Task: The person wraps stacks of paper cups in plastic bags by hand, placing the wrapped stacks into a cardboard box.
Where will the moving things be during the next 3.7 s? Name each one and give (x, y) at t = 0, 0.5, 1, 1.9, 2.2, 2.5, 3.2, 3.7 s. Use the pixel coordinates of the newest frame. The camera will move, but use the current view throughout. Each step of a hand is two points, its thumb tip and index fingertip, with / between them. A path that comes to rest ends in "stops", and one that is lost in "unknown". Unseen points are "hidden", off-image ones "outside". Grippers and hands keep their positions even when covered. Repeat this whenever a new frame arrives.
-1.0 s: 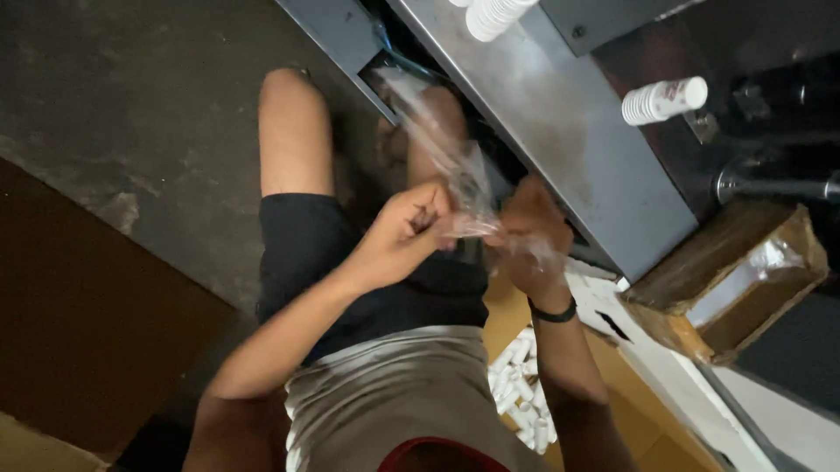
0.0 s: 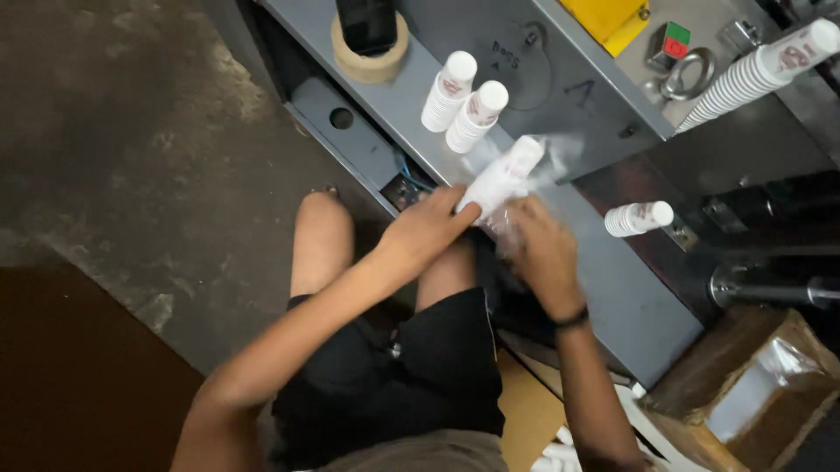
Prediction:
stack of white paper cups: (501, 178) (444, 323) (546, 424) hidden hidden hidden hidden hidden
stack of white paper cups: (448, 92) (448, 92) (448, 92) (448, 92) (448, 92) (448, 92) (448, 92) (412, 52)
clear plastic bag: (525, 184) (477, 280) hidden hidden hidden hidden hidden hidden
clear plastic bag: hidden hidden (526, 351) (411, 287) (424, 292) (420, 268) (508, 144) (524, 136)
left hand: (453, 229)/(467, 207) (462, 311)/(478, 278) (481, 366)/(487, 364) (447, 364)/(435, 356) (411, 297)/(405, 287) (432, 288)/(428, 289) (444, 204)/(456, 180) (456, 84)/(407, 78)
right hand: (509, 236)/(501, 215) (520, 271)/(513, 253) (512, 382)/(519, 310) (424, 384)/(447, 344) (464, 340)/(452, 342) (436, 307)/(439, 299) (489, 182)/(499, 168) (489, 186)/(505, 180)

